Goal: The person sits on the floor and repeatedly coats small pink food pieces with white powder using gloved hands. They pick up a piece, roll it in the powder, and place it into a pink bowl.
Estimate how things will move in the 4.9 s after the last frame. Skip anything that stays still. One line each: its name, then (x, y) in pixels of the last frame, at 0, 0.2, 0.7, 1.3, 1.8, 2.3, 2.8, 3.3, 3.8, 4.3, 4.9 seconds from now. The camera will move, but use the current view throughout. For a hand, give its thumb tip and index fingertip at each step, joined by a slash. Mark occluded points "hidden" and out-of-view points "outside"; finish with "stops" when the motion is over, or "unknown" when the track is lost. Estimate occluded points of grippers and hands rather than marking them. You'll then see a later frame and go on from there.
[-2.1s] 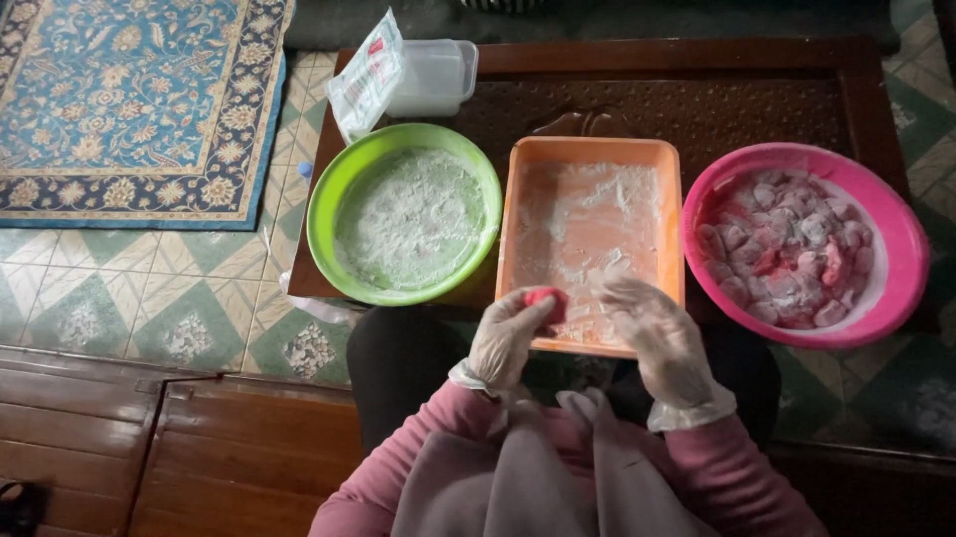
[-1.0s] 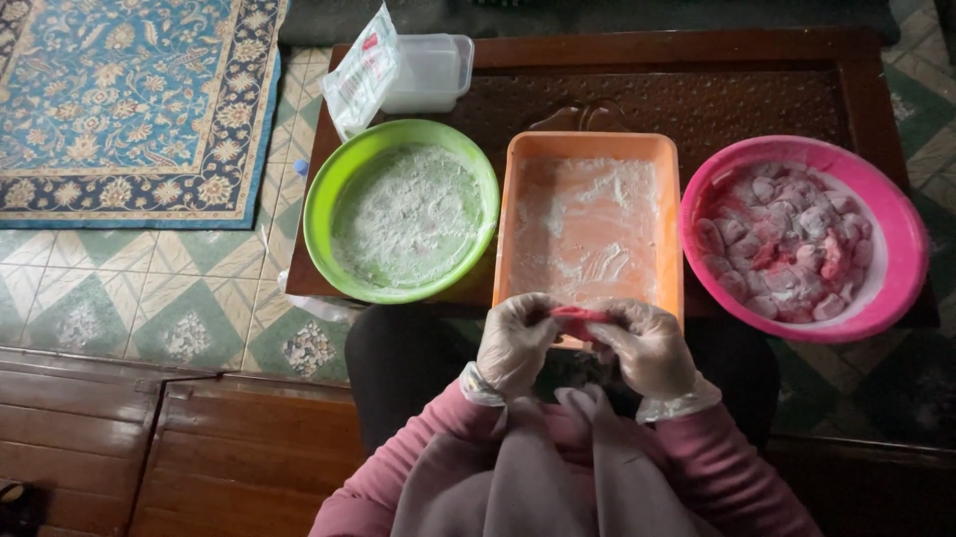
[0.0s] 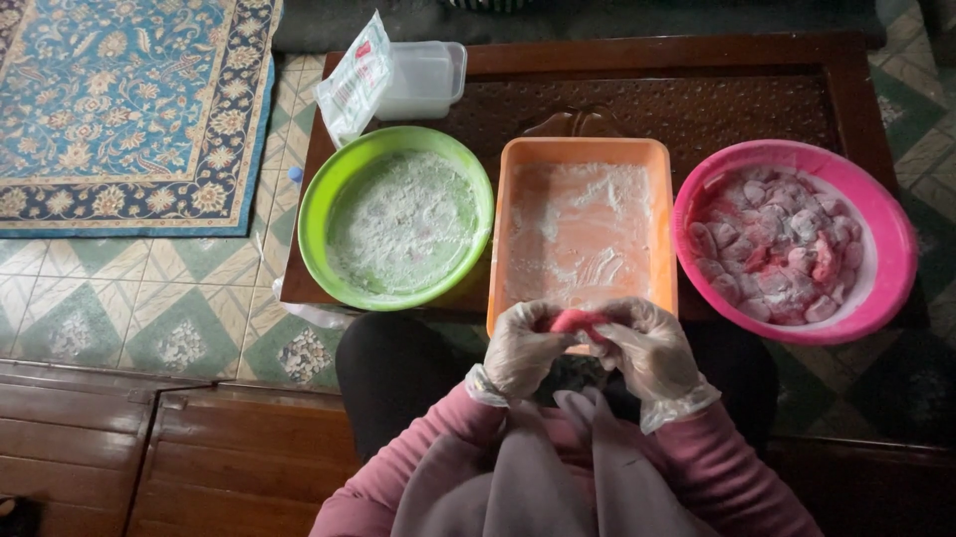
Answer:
pink dough piece: (577, 322) (575, 323) (585, 314) (561, 296) (573, 311) (582, 318) (591, 306) (554, 307) (567, 316) (575, 323) (566, 309)
left hand: (579, 339)/(570, 319) (603, 351)/(585, 321) (562, 309)/(546, 304) (589, 311)/(565, 286) (575, 316)/(573, 297) (572, 316)/(563, 309) (590, 316)/(583, 308) (573, 305)/(562, 293) (595, 330)/(579, 312) (558, 308)/(559, 310) (587, 310)/(591, 311)
right hand: (592, 324)/(593, 311) (594, 329)/(594, 318) (609, 320)/(610, 307) (564, 341)/(570, 273) (559, 329)/(563, 294) (598, 324)/(604, 306) (600, 305)/(607, 290) (582, 338)/(566, 293) (561, 326)/(566, 304) (602, 324)/(609, 314) (575, 326)/(569, 293)

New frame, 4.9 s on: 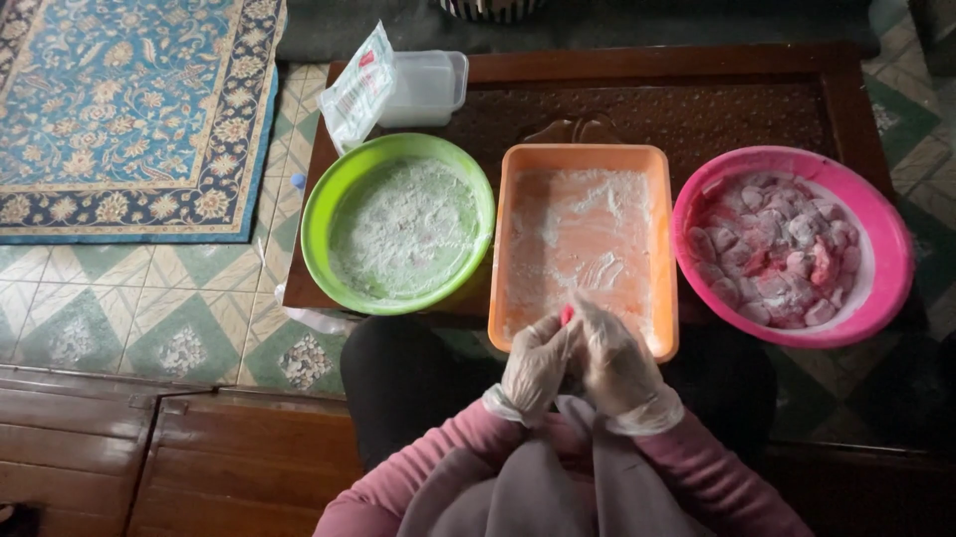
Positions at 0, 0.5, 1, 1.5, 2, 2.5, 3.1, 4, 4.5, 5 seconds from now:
pink dough piece: (566, 315) (566, 315) (577, 329) (583, 332) (575, 336) (587, 314) (561, 325) (579, 330) (578, 329) (591, 321)
left hand: (587, 316)/(591, 317) (568, 312)/(572, 303) (583, 335)/(583, 339) (560, 324)/(564, 323) (588, 331)/(584, 329) (566, 311)/(571, 312) (568, 316)/(572, 302) (574, 342)/(563, 301) (577, 326)/(573, 322) (563, 316)/(564, 313)
right hand: (575, 332)/(569, 299) (591, 331)/(594, 287) (576, 342)/(578, 324) (618, 342)/(622, 324) (573, 340)/(578, 324) (602, 303)/(617, 296) (591, 318)/(589, 306) (573, 337)/(572, 321) (570, 339)/(574, 321) (614, 320)/(621, 305)

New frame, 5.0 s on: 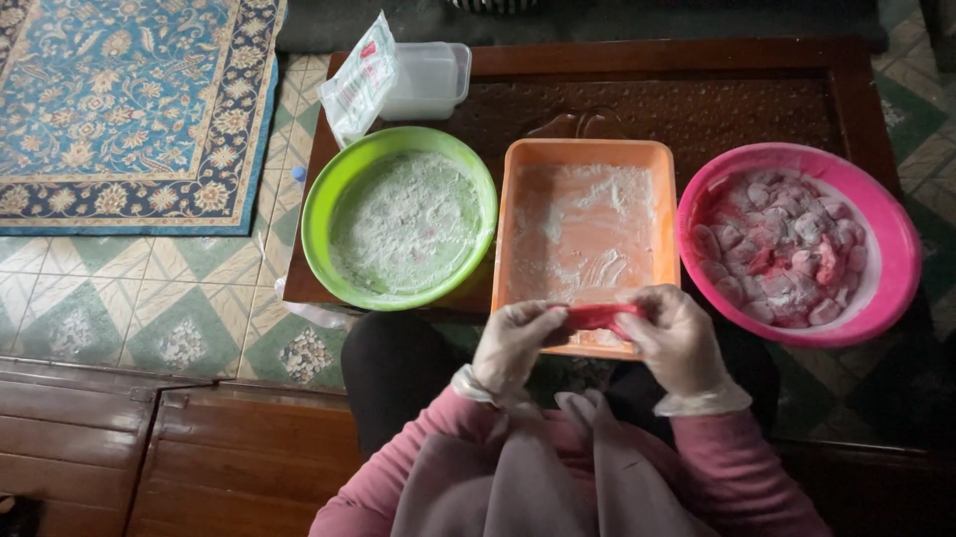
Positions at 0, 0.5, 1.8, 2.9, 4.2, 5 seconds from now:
pink dough piece: (595, 316) (555, 309) (591, 317) (579, 333) (596, 311) (574, 321)
left hand: (567, 311)/(568, 308) (568, 311)/(570, 297) (581, 319)/(583, 310) (596, 344)/(589, 300) (582, 319)/(577, 302) (579, 321)/(577, 309)
right hand: (618, 316)/(626, 300) (578, 326)/(572, 296) (608, 311)/(611, 300) (577, 335)/(573, 326) (617, 312)/(628, 298) (558, 334)/(558, 304)

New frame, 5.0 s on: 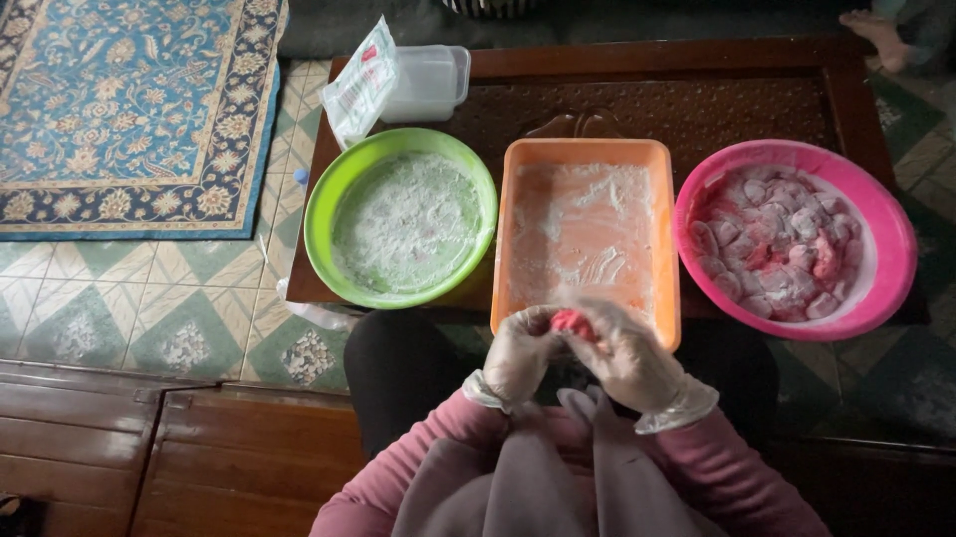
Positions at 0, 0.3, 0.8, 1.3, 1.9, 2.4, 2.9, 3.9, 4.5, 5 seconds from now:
pink dough piece: (572, 324) (575, 334) (596, 328) (586, 309) (577, 320) (574, 331) (585, 323) (576, 320) (581, 340) (572, 323)
left hand: (578, 324)/(576, 312) (590, 343)/(588, 333) (551, 313)/(557, 316) (582, 306)/(579, 298) (578, 313)/(582, 299) (586, 335)/(586, 329) (558, 315)/(565, 309) (584, 317)/(585, 308) (574, 332)/(576, 335) (585, 323)/(582, 316)
right hand: (556, 337)/(556, 308) (575, 348)/(575, 332) (640, 336)/(643, 314) (590, 313)/(591, 297) (587, 334)/(598, 292) (586, 334)/(586, 329) (623, 325)/(631, 317) (593, 344)/(598, 294) (610, 351)/(612, 335) (580, 320)/(581, 306)

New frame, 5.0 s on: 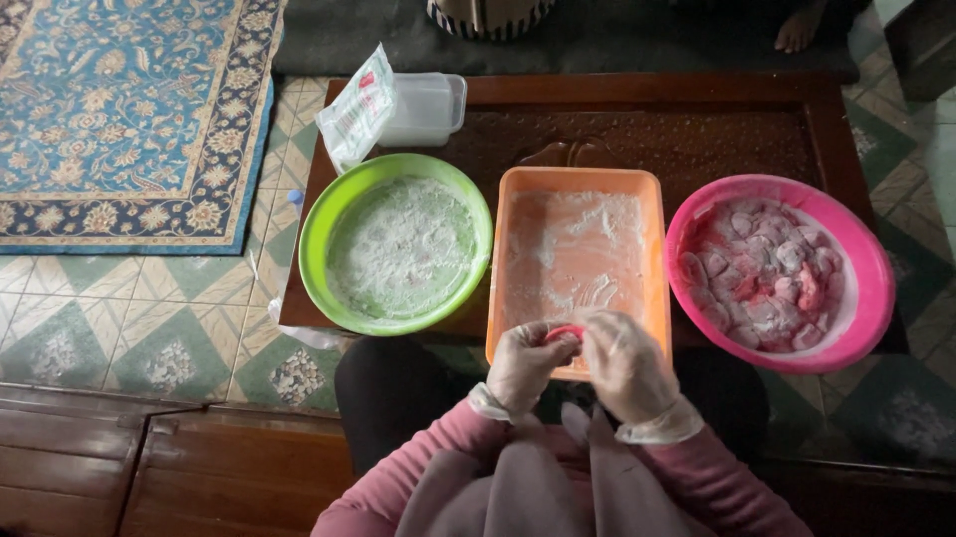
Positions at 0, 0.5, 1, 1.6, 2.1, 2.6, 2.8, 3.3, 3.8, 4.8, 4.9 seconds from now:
pink dough piece: (566, 334) (555, 325) (564, 342) (582, 346) (580, 336) (565, 318) (577, 325) (574, 337) (585, 336) (565, 324) (565, 331)
left hand: (579, 334)/(576, 327) (590, 336)/(575, 314) (592, 348)/(584, 348) (561, 339)/(564, 335) (598, 328)/(600, 319) (557, 312)/(567, 300) (574, 317)/(586, 307) (588, 341)/(591, 335) (556, 332)/(563, 315) (578, 322)/(587, 320) (586, 327)/(591, 326)
right hand: (575, 331)/(576, 317) (585, 375)/(587, 295) (563, 350)/(566, 339) (612, 354)/(615, 337) (586, 330)/(577, 301) (610, 319)/(616, 282) (566, 334)/(569, 296) (570, 334)/(572, 330) (628, 339)/(629, 323) (554, 332)/(556, 306) (554, 336)/(560, 317)

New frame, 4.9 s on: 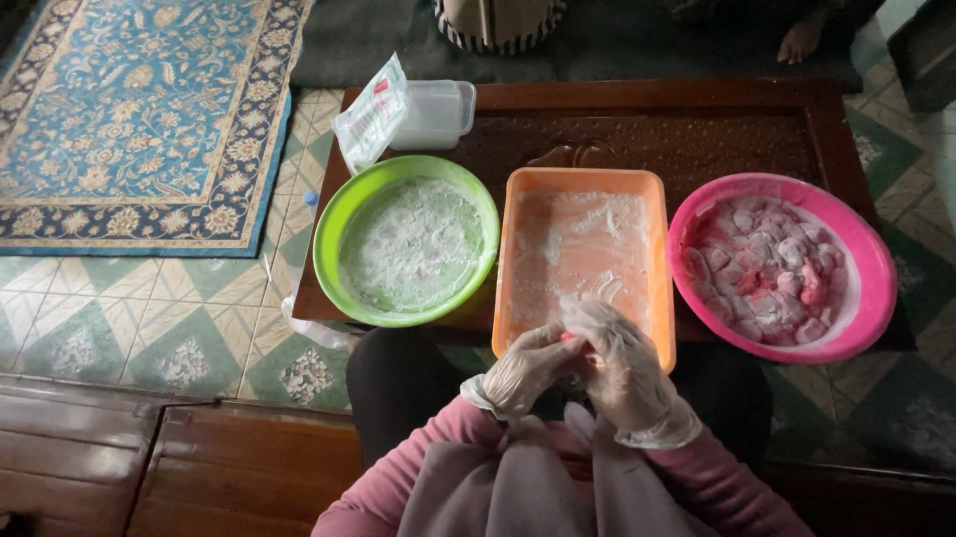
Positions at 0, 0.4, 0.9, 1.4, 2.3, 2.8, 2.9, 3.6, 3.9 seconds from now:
pink dough piece: (571, 339) (603, 333) (586, 342) (585, 329) (562, 325) (565, 340) (571, 345) (577, 325) (561, 326)
left hand: (591, 336)/(597, 335) (588, 342)/(573, 302) (570, 339)/(570, 326) (544, 320)/(546, 317) (561, 315)/(565, 314) (581, 344)/(582, 340) (581, 347)/(583, 341) (586, 332)/(582, 313) (580, 340)/(574, 324)
right hand: (559, 343)/(565, 324) (581, 348)/(589, 315) (600, 349)/(607, 332) (629, 333)/(641, 317) (614, 326)/(616, 300) (575, 349)/(567, 332) (580, 352)/(582, 346) (591, 325)/(587, 308) (572, 384)/(563, 307)

